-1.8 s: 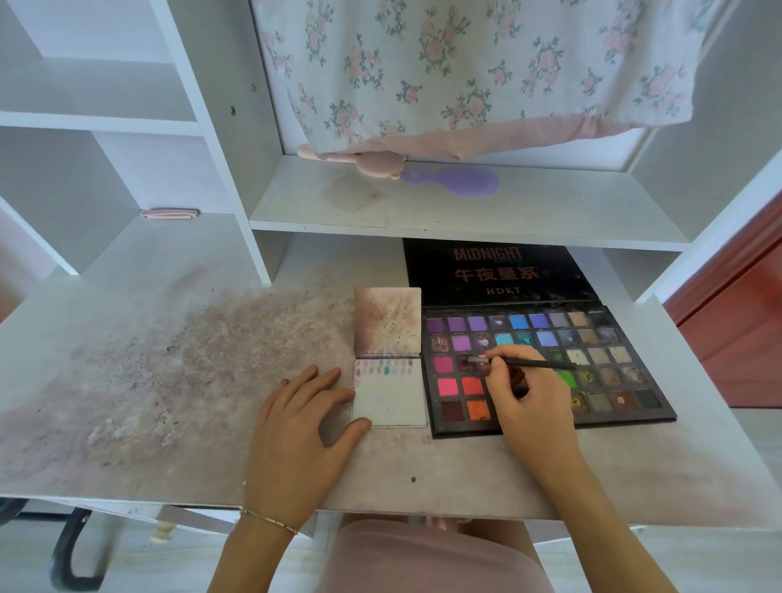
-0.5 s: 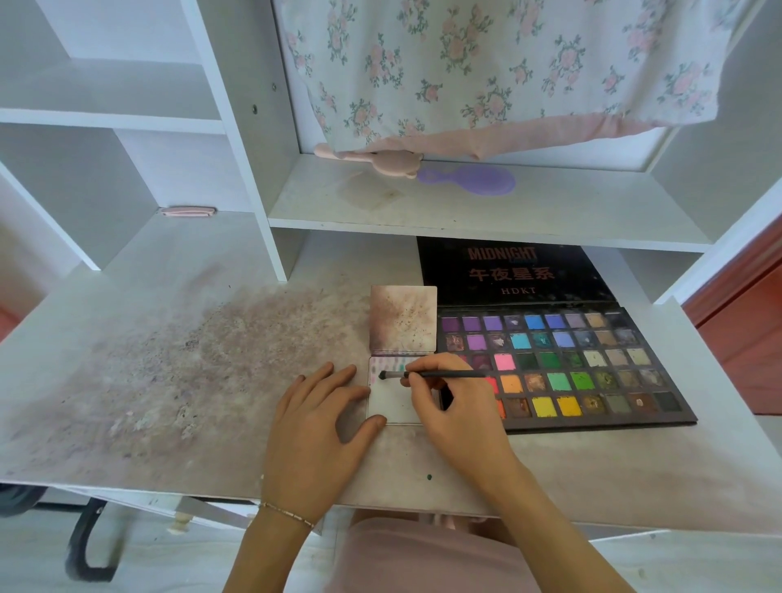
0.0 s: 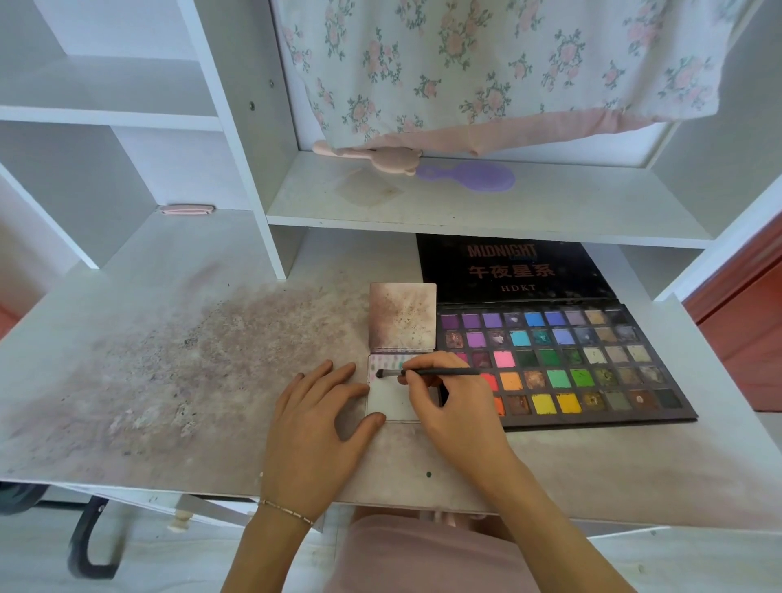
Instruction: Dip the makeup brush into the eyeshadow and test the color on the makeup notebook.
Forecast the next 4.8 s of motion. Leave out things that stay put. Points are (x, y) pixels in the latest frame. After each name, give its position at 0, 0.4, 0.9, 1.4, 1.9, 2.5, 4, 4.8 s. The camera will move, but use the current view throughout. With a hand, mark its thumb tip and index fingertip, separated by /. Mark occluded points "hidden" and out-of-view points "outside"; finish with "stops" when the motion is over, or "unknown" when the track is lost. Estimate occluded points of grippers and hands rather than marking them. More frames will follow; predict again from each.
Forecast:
black makeup brush: (428, 372) (428, 372) (428, 373) (494, 365) (577, 364) (563, 370) (437, 371) (436, 375)
right hand: (408, 375)/(401, 367) (407, 375)/(400, 368) (407, 375)/(400, 368) (461, 358)/(453, 350) (544, 357)/(533, 358) (533, 364)/(525, 358) (413, 374)/(408, 366) (413, 377)/(406, 371)

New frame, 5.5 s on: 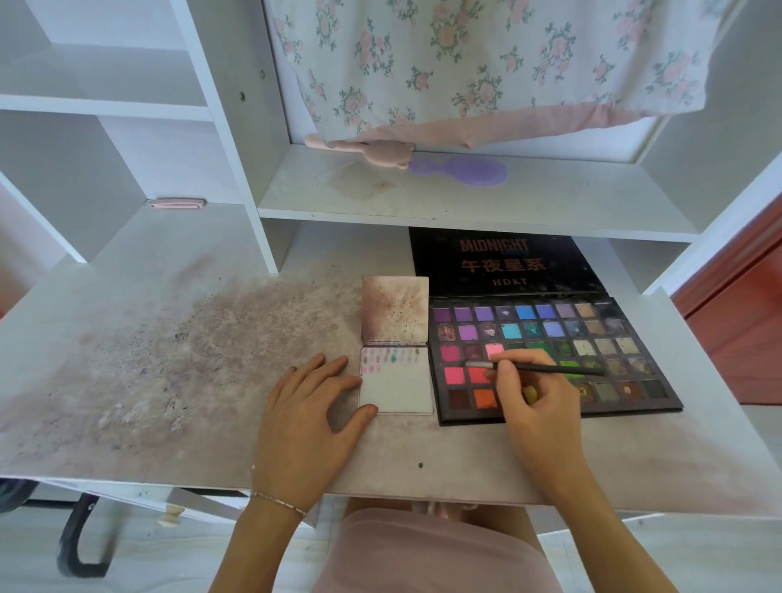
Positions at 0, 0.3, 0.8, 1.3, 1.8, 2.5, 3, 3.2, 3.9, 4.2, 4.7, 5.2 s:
black makeup brush: (530, 367) (593, 358) (579, 359) (582, 361) (448, 361) (434, 366) (435, 363) (434, 366) (459, 357) (505, 372) (606, 380) (602, 374)
right hand: (498, 358)/(488, 366) (560, 348)/(549, 350) (547, 350)/(535, 353) (545, 352)/(536, 351) (419, 362)/(414, 359) (411, 367)/(405, 362) (412, 365)/(405, 358) (410, 367)/(405, 361) (430, 352)/(420, 339) (469, 359)/(463, 349) (577, 362)/(573, 351) (573, 360)/(566, 354)

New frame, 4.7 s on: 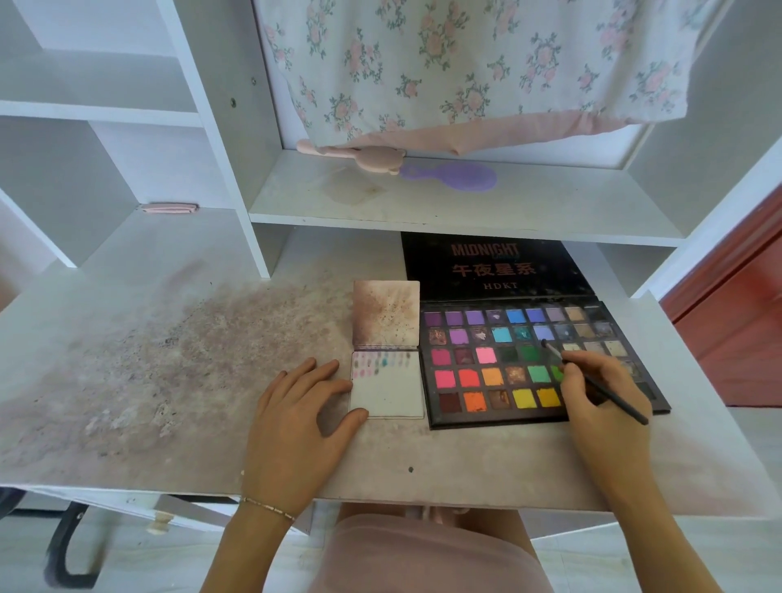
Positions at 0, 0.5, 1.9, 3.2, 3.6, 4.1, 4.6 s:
black makeup brush: (594, 383) (590, 377) (428, 379) (427, 383) (428, 385) (489, 387) (613, 384)
right hand: (566, 365)/(561, 354) (562, 363)/(555, 357) (402, 375)/(399, 375) (402, 378)/(398, 379) (403, 380)/(398, 381) (454, 371)/(449, 355) (586, 366)/(577, 352)

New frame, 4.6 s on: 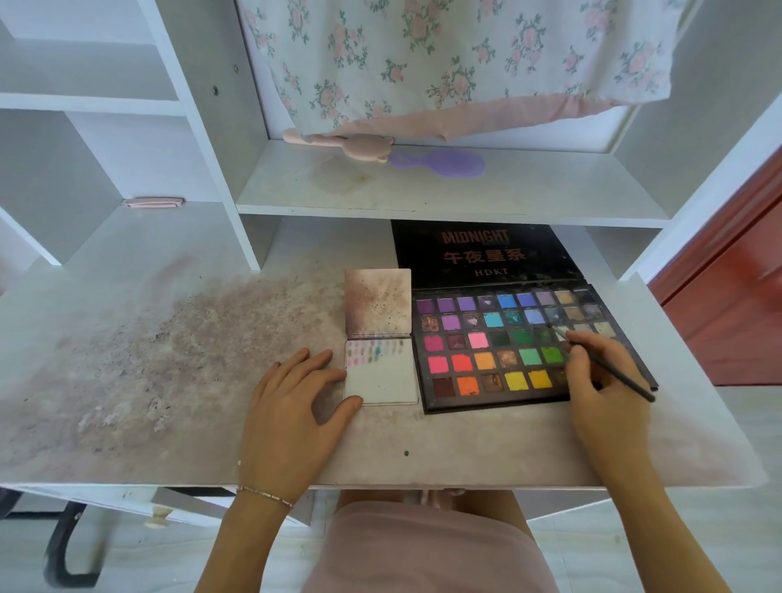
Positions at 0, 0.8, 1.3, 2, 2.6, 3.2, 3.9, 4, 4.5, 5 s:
black makeup brush: (602, 363) (604, 343) (608, 344) (469, 359) (435, 349) (434, 352) (434, 351) (445, 351) (529, 353) (624, 348)
right hand: (575, 347)/(566, 333) (573, 338)/(566, 334) (574, 339)/(566, 336) (437, 355)/(432, 353) (408, 350)/(407, 349) (410, 353)/(407, 352) (411, 353)/(408, 352) (418, 350)/(414, 348) (495, 345)/(490, 342) (603, 339)/(588, 329)

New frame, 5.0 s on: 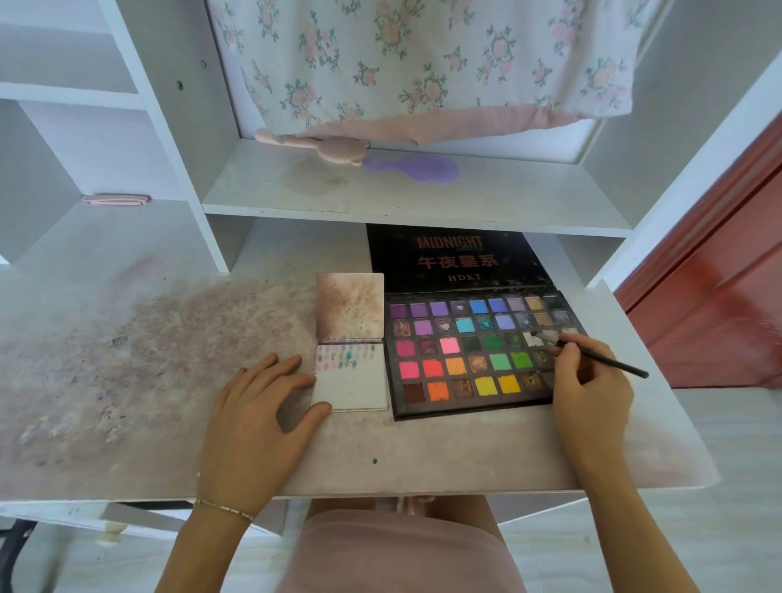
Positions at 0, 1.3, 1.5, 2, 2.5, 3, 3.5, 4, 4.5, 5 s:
black makeup brush: (589, 353) (490, 371) (416, 376) (403, 378) (408, 378) (523, 374) (622, 335) (605, 336) (605, 336) (437, 356)
right hand: (569, 345)/(556, 335) (464, 364)/(453, 356) (394, 371)/(383, 357) (385, 373)/(375, 362) (387, 374)/(376, 365) (495, 362)/(485, 353) (595, 328)/(583, 331) (582, 335)/(570, 344) (579, 334)/(569, 338) (410, 356)/(408, 359)

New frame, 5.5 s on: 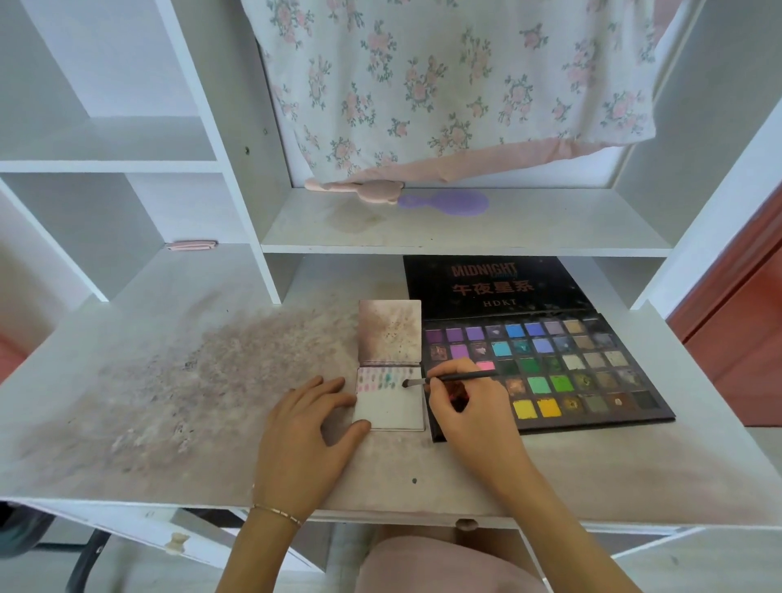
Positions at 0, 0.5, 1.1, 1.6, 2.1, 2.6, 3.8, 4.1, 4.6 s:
black makeup brush: (450, 378) (452, 379) (452, 377) (456, 377) (554, 382) (673, 367) (638, 369) (535, 381) (463, 379)
right hand: (428, 379)/(424, 376) (429, 379)/(427, 377) (431, 379)/(427, 377) (436, 379)/(429, 381) (524, 371)/(515, 359) (651, 360)/(636, 353) (609, 364)/(601, 356) (505, 381)/(504, 377) (437, 378)/(435, 380)

